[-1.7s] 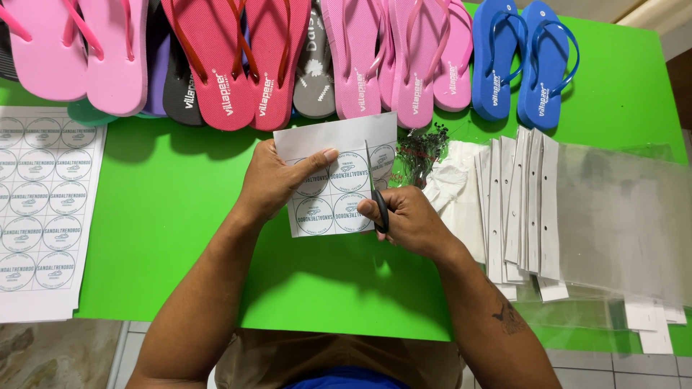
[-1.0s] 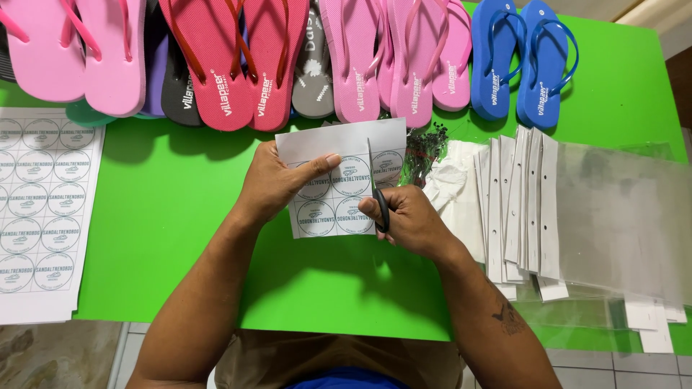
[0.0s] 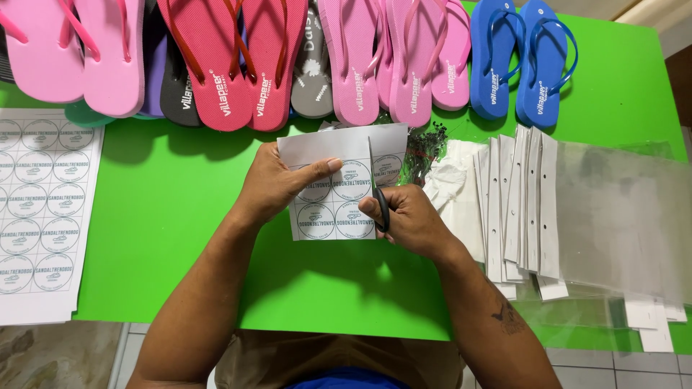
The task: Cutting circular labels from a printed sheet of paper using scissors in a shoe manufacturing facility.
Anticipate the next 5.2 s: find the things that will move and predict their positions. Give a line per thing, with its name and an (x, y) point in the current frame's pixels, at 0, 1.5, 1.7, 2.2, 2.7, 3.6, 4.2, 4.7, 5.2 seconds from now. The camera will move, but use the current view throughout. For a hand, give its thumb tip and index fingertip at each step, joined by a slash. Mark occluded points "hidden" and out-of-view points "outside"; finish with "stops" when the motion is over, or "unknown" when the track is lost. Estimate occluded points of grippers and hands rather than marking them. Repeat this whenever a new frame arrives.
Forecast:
black-handled scissors: (377, 197) (379, 196) (377, 196) (427, 157) (444, 152) (458, 155) (464, 161) (455, 167) (444, 171)
small printed label sheet: (335, 184) (334, 191) (331, 191) (272, 177) (272, 195) stops
paper strip with two round labels: hidden hidden hidden (367, 189) (367, 189) (363, 175) (377, 159) (368, 154) (360, 154)
left hand: (344, 165)/(332, 164) (345, 174)/(335, 171) (344, 174)/(334, 170) (283, 160)/(269, 148) (348, 167)/(329, 170) (369, 173)/(360, 172) (329, 146)/(362, 165) (357, 174)/(357, 163) (366, 171)/(361, 171)
right hand: (359, 198)/(377, 230) (362, 195)/(378, 229) (359, 195)/(374, 229) (417, 153)/(393, 189) (444, 141)/(406, 167) (460, 145)/(416, 158) (429, 149)/(454, 150) (418, 157)/(448, 157) (406, 161)/(435, 160)

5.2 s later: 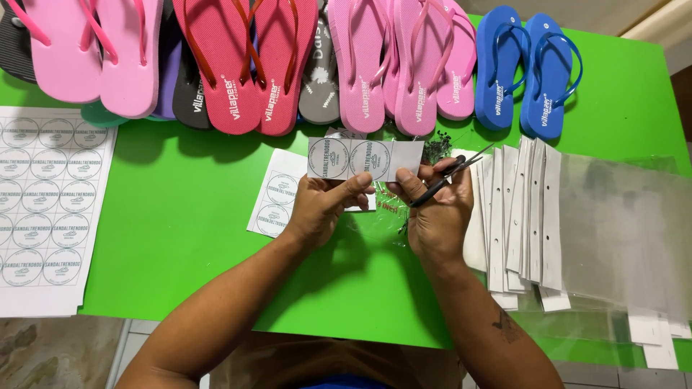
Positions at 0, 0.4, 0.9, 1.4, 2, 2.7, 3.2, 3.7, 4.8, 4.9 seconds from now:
black-handled scissors: (447, 178) (405, 181) (363, 213) (367, 209) stops
paper strip with two round labels: (364, 160) (327, 147) (326, 149) (336, 158) (337, 159) (337, 157) (334, 156) (333, 157) (335, 161) (337, 162)
left hand: (369, 176)/(365, 176) (345, 158)/(343, 165) (344, 157)/(341, 159) (357, 168)/(352, 168) (359, 168)/(355, 167) (358, 168)/(353, 165) (357, 166)/(353, 161) (356, 163)/(353, 160) (355, 167)/(353, 170) (357, 168)/(355, 171)
right hand: (409, 167)/(438, 168) (403, 171)/(366, 196) (353, 215)/(351, 251) (356, 208)/(355, 243) stops

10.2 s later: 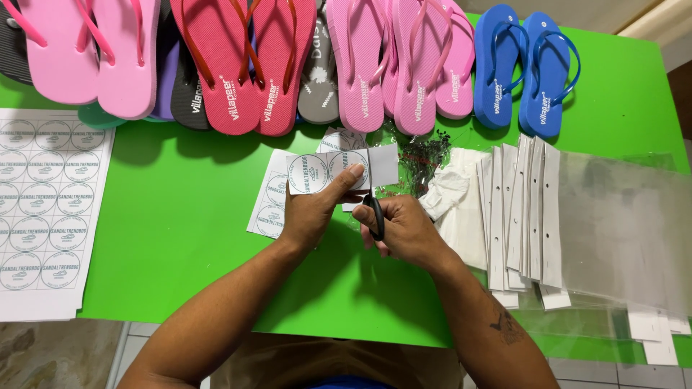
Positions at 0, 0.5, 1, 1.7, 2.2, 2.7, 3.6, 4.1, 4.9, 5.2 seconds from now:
black-handled scissors: (373, 200) (375, 199) (386, 189) (424, 175) (438, 174) (423, 175) (367, 210) stops
paper strip with two round labels: (339, 171) (340, 171) (332, 173) (351, 158) (361, 158) (346, 146) (353, 152) stops
left hand: (362, 171)/(354, 160) (362, 171)/(352, 161) (363, 175)/(352, 165) (338, 147)/(351, 160) (351, 159)/(350, 164) (339, 147)/(337, 153) (342, 153)/(340, 161) (347, 156)/(345, 166) stops
right hand: (352, 204)/(364, 239) (354, 201)/(365, 238) (370, 183)/(366, 224) (383, 179)/(403, 167) (401, 166)/(425, 156) (424, 170)/(384, 179) (354, 213)/(358, 241) stops

